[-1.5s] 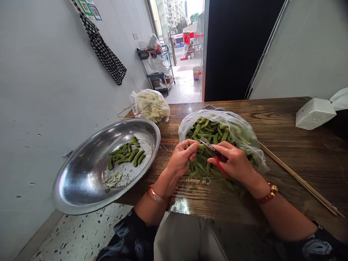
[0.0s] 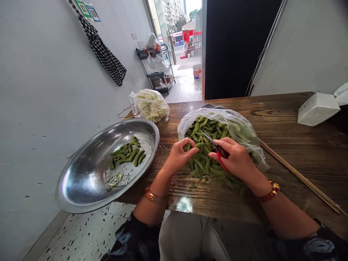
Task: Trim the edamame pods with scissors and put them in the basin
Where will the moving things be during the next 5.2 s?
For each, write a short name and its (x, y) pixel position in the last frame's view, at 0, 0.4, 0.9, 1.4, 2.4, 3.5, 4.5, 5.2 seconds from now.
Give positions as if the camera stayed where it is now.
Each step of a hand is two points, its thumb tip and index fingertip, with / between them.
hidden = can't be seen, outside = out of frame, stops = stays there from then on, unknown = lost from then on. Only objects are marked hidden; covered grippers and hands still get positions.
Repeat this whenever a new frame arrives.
left hand: (200, 149)/(196, 150) (205, 151)/(203, 152) (206, 152)/(204, 153) (194, 142)/(191, 142) (194, 141)/(191, 144) (199, 149)/(198, 149) (205, 149)/(205, 150) (206, 153)/(208, 150)
right hand: (211, 155)/(210, 143) (207, 160)/(207, 147) (207, 160)/(207, 149) (207, 159)/(208, 146) (208, 158)/(208, 147) (211, 154)/(211, 142) (206, 161)/(206, 149) (206, 162)/(206, 150)

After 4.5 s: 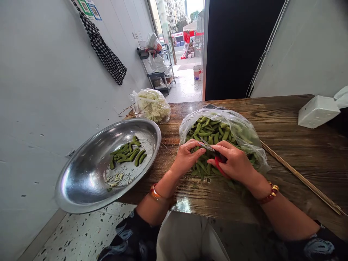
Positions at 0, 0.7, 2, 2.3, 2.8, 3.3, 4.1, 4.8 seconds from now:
red-handled scissors: (215, 154) (215, 154) (217, 152) (218, 153) (217, 153) (216, 156) (224, 148) (216, 152)
handful of edamame pods: (196, 149) (197, 151) (199, 148) (197, 149) (196, 149) (193, 154) (198, 160) (195, 151)
left hand: (207, 150)/(207, 150) (209, 153)/(210, 150) (205, 148)/(203, 147) (206, 147)/(203, 148) (205, 147)/(203, 147) (200, 143)/(198, 144) (202, 166)/(205, 165) (209, 152)/(207, 154)
right hand: (208, 161)/(209, 149) (208, 163)/(208, 150) (209, 159)/(210, 146) (208, 162)/(210, 147) (210, 160)/(210, 149) (209, 162)/(208, 153) (215, 152)/(215, 141) (209, 161)/(209, 148)

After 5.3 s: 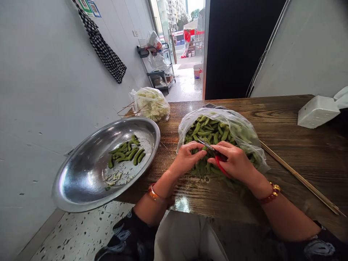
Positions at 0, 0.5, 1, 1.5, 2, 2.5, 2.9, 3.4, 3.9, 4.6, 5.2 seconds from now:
red-handled scissors: (215, 153) (216, 151) (215, 152) (217, 150) (223, 145) (222, 146) (216, 151) stops
left hand: (208, 152)/(208, 152) (198, 144)/(195, 143) (202, 146)/(198, 146) (196, 141)/(194, 144) (201, 150)/(201, 149) (198, 150)/(198, 150) (203, 147)/(201, 146) (208, 152)/(207, 152) (204, 148)/(200, 149) (199, 144)/(195, 144) (196, 141)/(193, 144)
right hand: (208, 161)/(208, 149) (208, 159)/(210, 147) (207, 160)/(208, 147) (209, 157)/(209, 146) (214, 151)/(214, 140) (214, 151)/(214, 140) (208, 159)/(210, 146) (207, 161)/(208, 149) (208, 160)/(209, 150) (209, 158)/(211, 144) (209, 159)/(209, 147)

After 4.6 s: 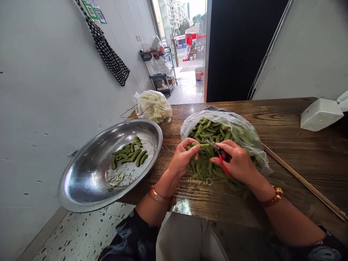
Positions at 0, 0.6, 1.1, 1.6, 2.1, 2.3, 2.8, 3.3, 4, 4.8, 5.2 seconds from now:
handful of edamame pods: (196, 146) (194, 148) (188, 148) (196, 151) (195, 146) (192, 145) (196, 150) (197, 150) (199, 152) (197, 153) (191, 147)
left hand: (202, 146)/(198, 146) (199, 143)/(195, 146) (195, 142)/(189, 146) (200, 155)/(201, 153) (201, 146)/(199, 145) (197, 144)/(195, 143) (209, 152)/(207, 153) (209, 154)/(209, 153) (212, 156)/(211, 156) (208, 154)/(206, 153) (196, 144)/(193, 144)
right hand: (211, 160)/(213, 146) (212, 161)/(211, 149) (215, 155)/(215, 143) (215, 155)/(215, 144) (213, 158)/(214, 146) (211, 162)/(212, 150) (210, 164)/(211, 150) (211, 164)/(210, 153) (210, 166)/(210, 154) (211, 162)/(208, 154) (210, 161)/(211, 148)

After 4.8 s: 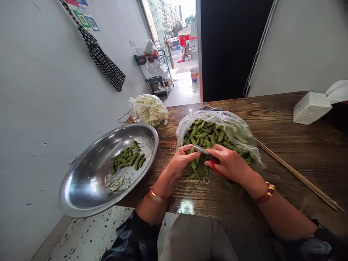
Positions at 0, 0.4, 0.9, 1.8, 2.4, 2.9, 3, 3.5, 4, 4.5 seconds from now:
red-handled scissors: (210, 157) (210, 153) (210, 154) (215, 154) (218, 150) (237, 136) (246, 129) (256, 129) (255, 130) (254, 133)
handful of edamame pods: (192, 154) (188, 148) (193, 152) (195, 152) (131, 159) stops
plastic bag of edamame: (217, 139) (217, 139) (217, 139) (217, 139) (217, 139) (209, 144) (208, 140) (214, 138) stops
left hand: (202, 154)/(200, 153) (190, 145)/(188, 145) (198, 149)/(195, 149) (194, 153)/(192, 156) (132, 152)/(133, 146) (231, 186)/(232, 170) (242, 183)/(245, 167) (224, 158)/(227, 149) (255, 199)/(255, 174) (221, 162)/(224, 161)
right hand: (206, 162)/(203, 154) (204, 160)/(205, 148) (204, 161)/(204, 148) (208, 158)/(209, 147) (210, 158)/(211, 147) (229, 135)/(230, 129) (239, 129)/(237, 126) (251, 125)/(246, 125) (248, 127)/(243, 125) (247, 128)/(244, 126)

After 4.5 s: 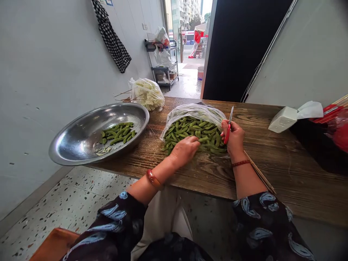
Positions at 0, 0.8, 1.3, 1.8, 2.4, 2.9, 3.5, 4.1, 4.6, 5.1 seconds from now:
red-handled scissors: (228, 128) (208, 131) (197, 138) (196, 138) (196, 140) (199, 136) (198, 137) (197, 138) (204, 135) (202, 135)
left hand: (197, 147)/(200, 147) (188, 130)/(188, 128) (190, 133)/(192, 133) (191, 135)/(194, 135) (189, 135)/(190, 138) (183, 128)/(181, 129) (187, 132)/(185, 134) (181, 126)/(179, 128) (181, 149)/(186, 145) (187, 134)/(187, 136)
right hand: (223, 122)/(223, 122) (200, 132)/(202, 127) (190, 143)/(192, 133) (189, 145)/(191, 134) (190, 145)/(189, 137) (192, 141)/(194, 130) (191, 141)/(193, 133) (191, 142)/(193, 135) (196, 138)/(198, 130) (195, 138)/(197, 131)

